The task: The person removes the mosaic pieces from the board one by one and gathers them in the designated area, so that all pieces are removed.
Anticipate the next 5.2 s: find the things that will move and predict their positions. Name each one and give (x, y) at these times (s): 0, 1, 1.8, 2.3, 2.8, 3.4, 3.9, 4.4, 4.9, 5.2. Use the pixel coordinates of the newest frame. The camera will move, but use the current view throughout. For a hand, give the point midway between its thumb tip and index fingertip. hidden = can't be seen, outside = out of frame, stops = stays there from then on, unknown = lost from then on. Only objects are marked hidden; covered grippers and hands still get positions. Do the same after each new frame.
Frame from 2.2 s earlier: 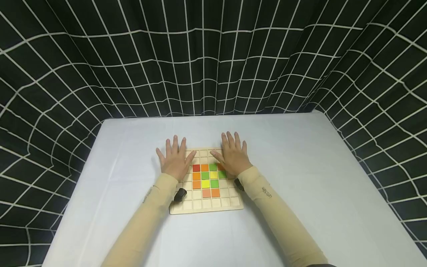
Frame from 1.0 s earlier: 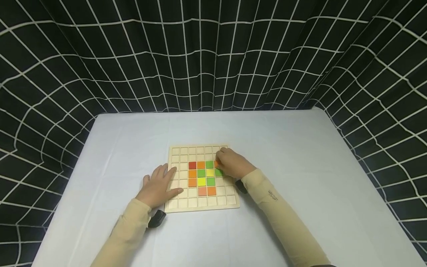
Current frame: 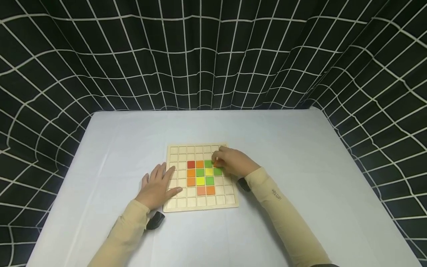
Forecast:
orange square tile: (217, 163) (245, 155) stops
right hand: (218, 165) (249, 154) (247, 157) (230, 163) (221, 171) stops

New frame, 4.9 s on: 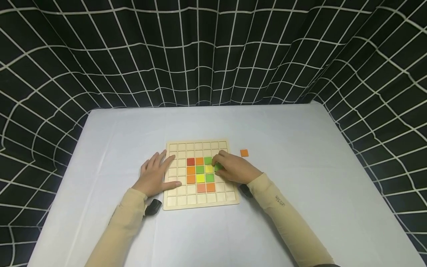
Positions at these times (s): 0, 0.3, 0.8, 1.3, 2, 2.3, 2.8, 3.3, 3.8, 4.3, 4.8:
green square tile: (218, 167) (218, 166) (235, 158) (254, 153) stops
right hand: (219, 170) (220, 168) (237, 159) (256, 154) (257, 156) (256, 156) (252, 151) (238, 149) (221, 155) (213, 160) (211, 161)

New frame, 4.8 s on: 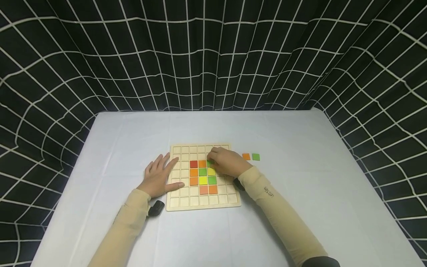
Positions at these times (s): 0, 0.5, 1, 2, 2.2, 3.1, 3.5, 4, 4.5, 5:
green square tile: (210, 163) (210, 164) (210, 164) (210, 164) (211, 163) (230, 158) (241, 156) (252, 156) (260, 155) (266, 156)
right hand: (214, 164) (212, 165) (212, 167) (212, 167) (214, 166) (233, 161) (244, 159) (253, 159) (262, 158) (268, 158)

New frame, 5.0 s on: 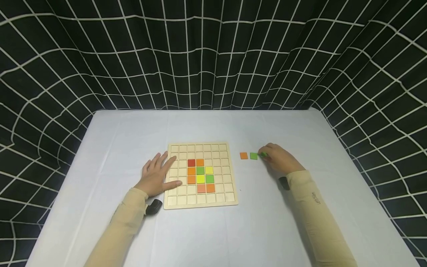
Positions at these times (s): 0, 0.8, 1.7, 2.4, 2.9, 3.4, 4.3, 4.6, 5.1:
right hand: (265, 158) (266, 158) (259, 153) (232, 154) (219, 161) (211, 166) (210, 170) stops

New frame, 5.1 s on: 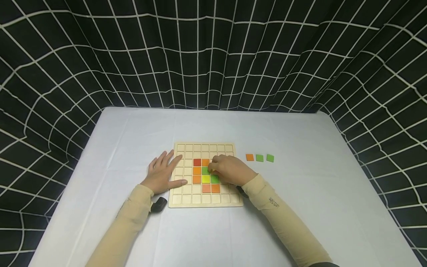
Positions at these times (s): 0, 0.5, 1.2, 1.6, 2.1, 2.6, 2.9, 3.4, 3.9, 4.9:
yellow square tile: (213, 171) (214, 171) (216, 170) (215, 170) (221, 166) (232, 163) (241, 161) (249, 159) (257, 159) (268, 157)
right hand: (217, 173) (216, 174) (217, 174) (217, 173) (224, 169) (235, 167) (243, 164) (251, 161) (257, 161) (269, 160)

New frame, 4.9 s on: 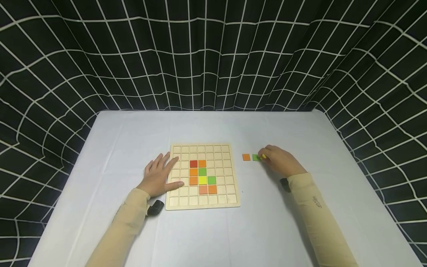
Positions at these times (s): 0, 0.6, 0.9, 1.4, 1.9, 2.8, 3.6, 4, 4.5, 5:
yellow square tile: (264, 156) (269, 156) (272, 155) (276, 156) stops
right hand: (265, 159) (271, 159) (273, 158) (278, 157) (280, 160) (279, 160) (250, 164) (235, 172) (220, 180) (214, 182)

